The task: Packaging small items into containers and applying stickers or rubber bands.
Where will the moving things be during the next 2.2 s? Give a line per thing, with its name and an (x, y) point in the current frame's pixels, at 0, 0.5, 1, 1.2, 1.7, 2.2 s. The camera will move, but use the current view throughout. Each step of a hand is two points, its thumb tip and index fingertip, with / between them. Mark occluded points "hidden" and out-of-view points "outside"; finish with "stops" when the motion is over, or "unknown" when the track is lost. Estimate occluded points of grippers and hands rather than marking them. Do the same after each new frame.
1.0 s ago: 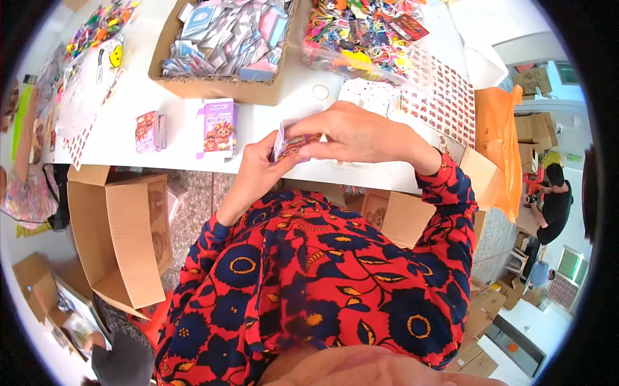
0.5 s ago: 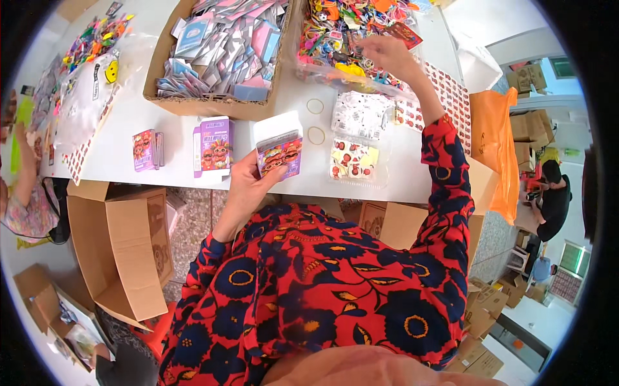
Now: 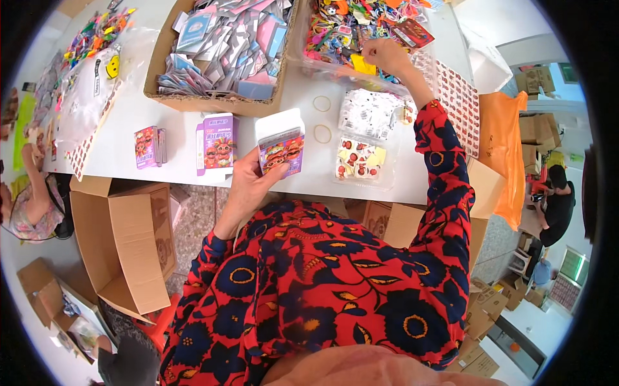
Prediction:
small purple printed carton: (281, 149) (287, 151) (291, 163) (286, 169) (289, 176) (284, 172)
yellow plastic toy packet: (363, 65) (358, 59) (316, 171) (298, 179) (302, 184) (297, 175)
left hand: (286, 166)/(284, 150) (287, 168)/(280, 148) (297, 176)/(290, 156) (301, 180)/(292, 167) (305, 187)/(300, 170) (295, 178)/(290, 160)
right hand: (365, 59)/(365, 56) (374, 47)/(369, 39) (335, 149)/(328, 142) (321, 160)/(313, 154) (317, 181)/(303, 166) (311, 186)/(297, 165)

